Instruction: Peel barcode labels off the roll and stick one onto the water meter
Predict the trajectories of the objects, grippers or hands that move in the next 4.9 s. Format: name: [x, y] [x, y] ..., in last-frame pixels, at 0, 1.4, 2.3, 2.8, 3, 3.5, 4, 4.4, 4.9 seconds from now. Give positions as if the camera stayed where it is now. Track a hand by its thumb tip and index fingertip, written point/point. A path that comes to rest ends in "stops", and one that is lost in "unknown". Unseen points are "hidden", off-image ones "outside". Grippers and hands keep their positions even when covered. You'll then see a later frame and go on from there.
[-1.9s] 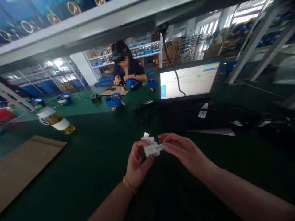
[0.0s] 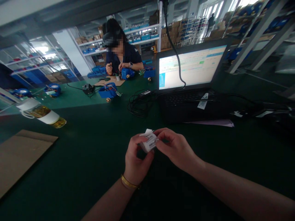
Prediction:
roll of white barcode labels: [148, 142] [149, 143] [145, 143] [146, 143] [147, 143] [148, 143] [148, 141] [147, 140] [153, 146]
right hand: [157, 141]/[157, 145] [157, 141]/[159, 145] [158, 141]/[157, 145] [128, 150]/[136, 155] [128, 151]/[140, 154] [152, 145]/[157, 142] [151, 142]/[154, 144] [154, 141]/[152, 143] [156, 139]/[154, 134]

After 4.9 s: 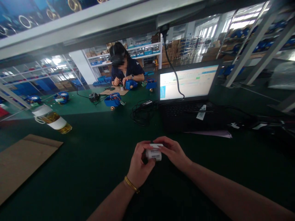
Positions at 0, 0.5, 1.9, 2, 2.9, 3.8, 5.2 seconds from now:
roll of white barcode labels: [154, 153] [156, 160] [153, 165] [153, 165] [152, 165] [152, 166] [155, 163]
left hand: [152, 160]/[154, 149] [149, 154]/[155, 154] [147, 152]/[148, 156] [146, 150]/[147, 154] [148, 152]/[150, 150] [147, 153]/[150, 150] [153, 157]/[149, 142]
right hand: [158, 147]/[155, 142] [159, 148]/[161, 148] [159, 151]/[154, 147] [160, 151]/[154, 146] [157, 148]/[162, 144] [156, 152]/[154, 148] [161, 143]/[162, 141]

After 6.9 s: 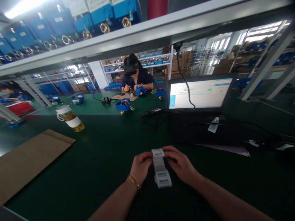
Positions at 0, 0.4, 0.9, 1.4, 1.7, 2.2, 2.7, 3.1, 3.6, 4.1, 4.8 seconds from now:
roll of white barcode labels: [161, 171] [163, 173] [164, 176] [165, 175] [166, 179] [166, 174] [168, 178] [171, 183] [167, 177] [165, 176] [164, 175]
left hand: [153, 160]/[159, 155] [156, 163]/[162, 154] [156, 160]/[163, 157] [159, 159]/[163, 159] [162, 164]/[167, 162] [158, 160]/[167, 164] [161, 161]/[168, 160] [164, 167]/[170, 163] [159, 159]/[155, 157] [157, 160]/[157, 159] [157, 159]/[158, 159]
right hand: [169, 159]/[159, 158] [165, 159]/[163, 158] [165, 154]/[165, 156] [166, 157]/[164, 156] [169, 157]/[167, 157] [168, 156]/[167, 158] [168, 154]/[166, 154] [171, 155]/[170, 154] [167, 155]/[165, 154] [165, 157]/[164, 158] [164, 158]/[162, 157]

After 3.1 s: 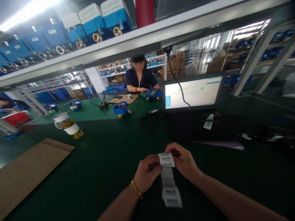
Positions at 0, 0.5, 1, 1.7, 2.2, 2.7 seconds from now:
roll of white barcode labels: [170, 182] [166, 177] [164, 176] [163, 175] [164, 173] [166, 176]
left hand: [163, 168]/[168, 163] [157, 160]/[153, 158] [155, 161]/[155, 160] [155, 160]/[157, 160] stops
right hand: [169, 155]/[167, 154] [165, 155]/[164, 154] [163, 157]/[162, 159] [162, 158]/[161, 157] [163, 157]/[161, 157] [164, 156]/[162, 156]

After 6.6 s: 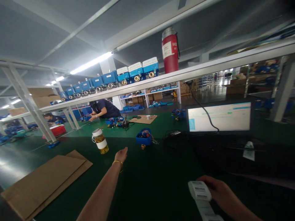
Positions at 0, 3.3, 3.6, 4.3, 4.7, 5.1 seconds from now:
roll of white barcode labels: [203, 201] [216, 213] [213, 210] [206, 203] [207, 202] [210, 202]
open blue water meter with wired circuit board: [144, 138] [101, 199] [105, 195] [114, 184] [118, 182] [116, 187]
left hand: [126, 147]/[126, 150] [109, 172]/[106, 179] [112, 173]/[110, 177] [124, 182]/[123, 183] [127, 193]/[130, 184] [199, 192]/[197, 183]
right hand: [202, 186]/[196, 186] [208, 187]/[203, 185] unknown

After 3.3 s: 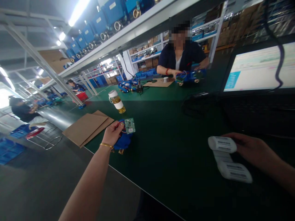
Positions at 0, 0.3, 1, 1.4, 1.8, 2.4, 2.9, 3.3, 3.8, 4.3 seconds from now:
roll of white barcode labels: [228, 160] [226, 158] [222, 153] [223, 152] [229, 152] [224, 149] [225, 150] [224, 151] [226, 156] [229, 157]
open blue water meter with wired circuit board: [121, 141] [124, 138] [131, 132] [135, 131] [133, 134] stops
left hand: [125, 123]/[124, 128] [128, 124]/[126, 127] [139, 132]/[139, 132] [142, 139]/[145, 134] [220, 144]/[219, 137] [213, 140]/[216, 137] [218, 141]/[224, 138] [213, 140]/[220, 138] [212, 140]/[218, 140] [213, 141]/[220, 141]

